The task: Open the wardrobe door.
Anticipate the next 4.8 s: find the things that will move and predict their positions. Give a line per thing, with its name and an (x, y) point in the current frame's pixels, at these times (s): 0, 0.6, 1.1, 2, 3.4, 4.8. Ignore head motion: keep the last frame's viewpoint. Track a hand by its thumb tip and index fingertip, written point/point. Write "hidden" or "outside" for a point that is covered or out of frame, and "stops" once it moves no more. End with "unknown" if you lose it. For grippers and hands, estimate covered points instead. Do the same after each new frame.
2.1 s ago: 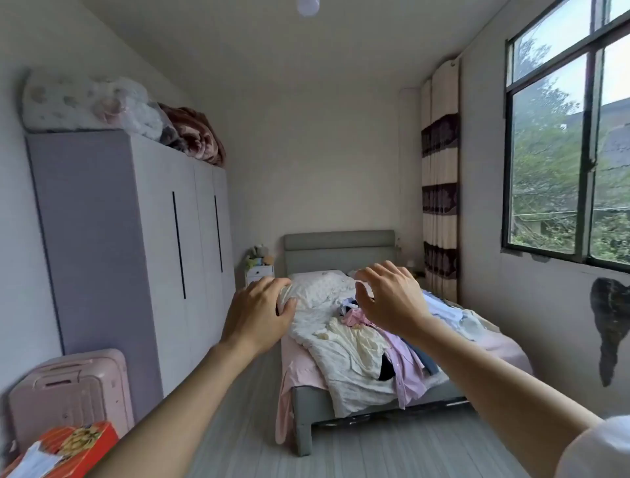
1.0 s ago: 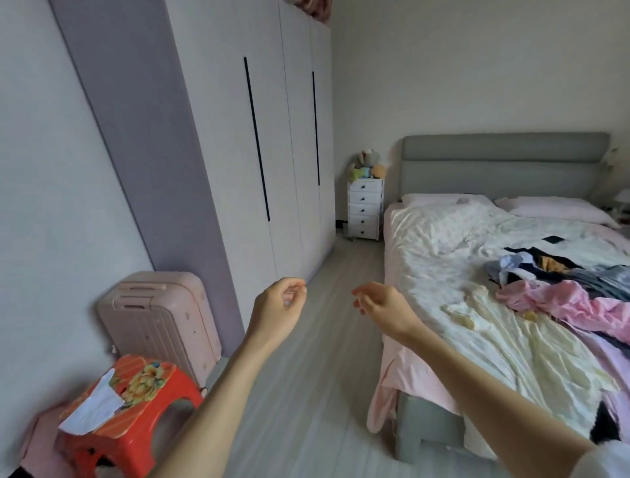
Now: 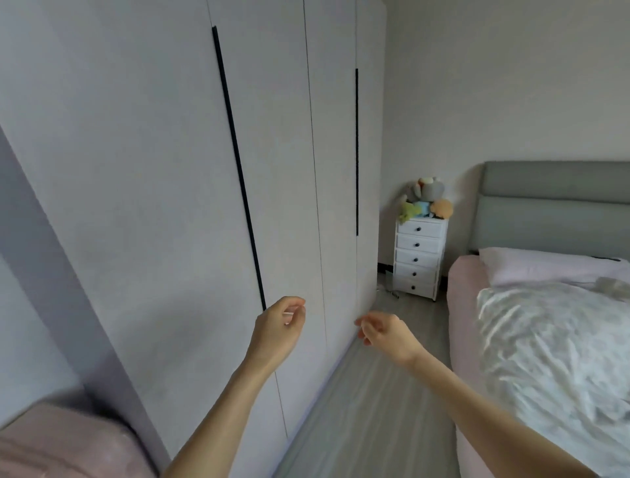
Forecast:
wardrobe door with long black handle: (157, 217) (169, 187) (165, 204) (266, 232) (264, 283) (264, 283)
plain wardrobe door without handle: (282, 197) (282, 197) (282, 197) (282, 197) (282, 197) (373, 149)
left hand: (299, 306)/(307, 302) (248, 205)/(237, 193) (243, 196)/(235, 194) (304, 240)/(304, 238) (248, 205)/(227, 191) (397, 196)/(402, 169)
right hand: (367, 325)/(356, 326) (282, 217)/(274, 210) (258, 210)/(251, 194) (314, 262)/(293, 257) (278, 205)/(266, 203) (411, 180)/(410, 164)

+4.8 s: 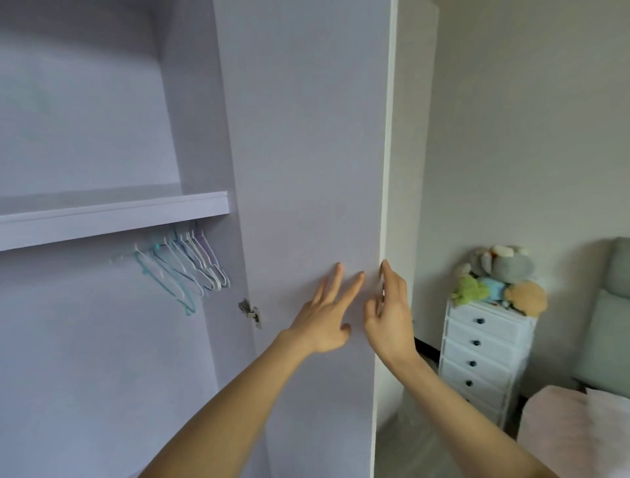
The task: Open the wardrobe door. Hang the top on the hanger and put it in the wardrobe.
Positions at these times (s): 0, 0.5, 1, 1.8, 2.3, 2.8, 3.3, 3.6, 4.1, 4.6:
plain wardrobe door without handle: (310, 227) (312, 276) stops
cream short-sleeved top: hidden hidden hidden hidden hidden hidden hidden outside (35, 472) (98, 407)
left hand: (346, 322)/(363, 271) (142, 411)/(149, 385) unknown
right hand: (374, 299)/(383, 264) (195, 387)/(180, 374) outside unknown

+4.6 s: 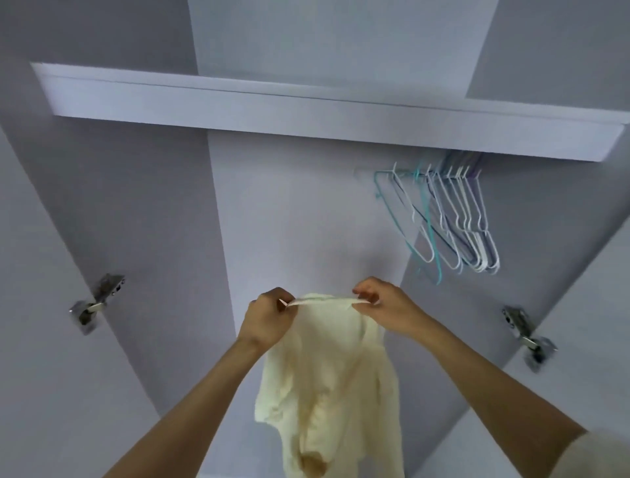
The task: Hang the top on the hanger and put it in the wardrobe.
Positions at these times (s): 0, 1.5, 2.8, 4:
cream short-sleeved top: (330, 379) (250, 414) (233, 426) (216, 421)
white wire hanger: (412, 217) (298, 282) (254, 315) (224, 323)
left hand: (292, 302)/(295, 304) (228, 311)/(230, 324) (168, 353)/(167, 359) (163, 351)/(136, 322)
right hand: (354, 303)/(351, 294) (319, 314)/(334, 320) (276, 263)/(284, 290) (221, 288)/(234, 303)

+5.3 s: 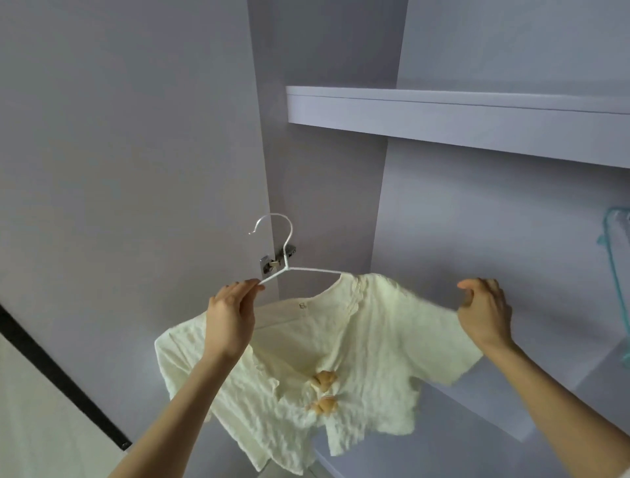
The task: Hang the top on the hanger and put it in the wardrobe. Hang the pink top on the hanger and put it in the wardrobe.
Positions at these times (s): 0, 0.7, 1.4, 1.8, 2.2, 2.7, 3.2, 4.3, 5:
cream short-sleeved top: (320, 370) (360, 381) (368, 270) (353, 259) (336, 284) (340, 260) (332, 274) stops
white wire hanger: (288, 281) (344, 294) (381, 171) (369, 171) (358, 188) (366, 177) stops
left hand: (251, 288)/(260, 287) (307, 288)/(304, 263) (315, 171)/(317, 129) (320, 161)/(319, 108) (311, 165)/(322, 114) (311, 165)/(320, 113) (302, 234)/(306, 202) unknown
right hand: (473, 302)/(464, 286) (433, 319)/(438, 330) (400, 216)/(403, 216) (372, 209)/(380, 197) (355, 219)/(360, 219) (351, 202)/(359, 200) (337, 255)/(335, 251) outside unknown

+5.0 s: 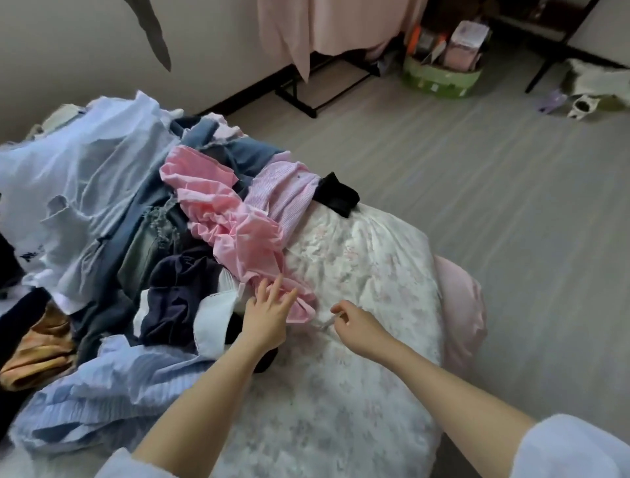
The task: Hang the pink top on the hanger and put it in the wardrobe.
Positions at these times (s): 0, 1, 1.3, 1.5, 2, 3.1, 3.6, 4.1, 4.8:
pink sleeveless top: (239, 232) outside hidden hidden hidden hidden hidden hidden hidden
left hand: (277, 318)/(295, 283) outside unknown
right hand: (337, 314)/(329, 308) outside unknown

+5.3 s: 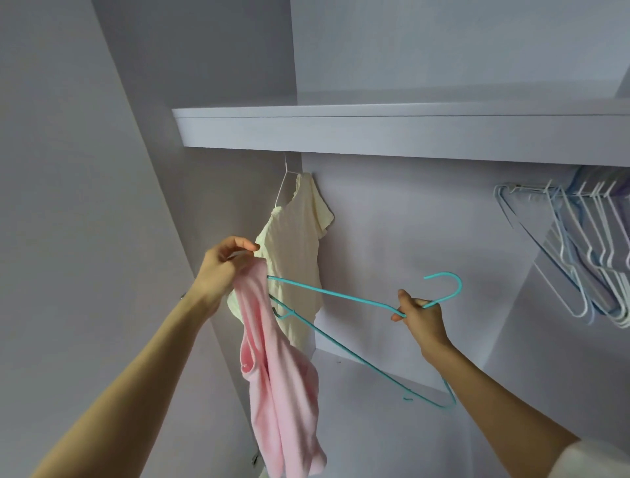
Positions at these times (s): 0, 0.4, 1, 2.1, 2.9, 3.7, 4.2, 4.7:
pink sleeveless top: (279, 375) (266, 382) (321, 392) (264, 359) (318, 389) (303, 367) (306, 390) (392, 377)
teal plastic hanger: (374, 325) (355, 322) (318, 303) (294, 228) (258, 315) (296, 285) (310, 288) (371, 278)
left hand: (251, 257)/(257, 251) (281, 271)/(291, 268) (304, 274)/(296, 272) (241, 219)/(253, 225) (241, 298)/(245, 305) (245, 284)/(247, 278) (226, 299)/(231, 299) (270, 298)/(264, 273)
right hand: (399, 292)/(396, 315) (377, 284)/(372, 309) (344, 251)/(347, 271) (278, 338)/(273, 340) (387, 292)/(388, 288) (379, 280)/(378, 282) (398, 303)/(400, 302) (452, 312)/(450, 310)

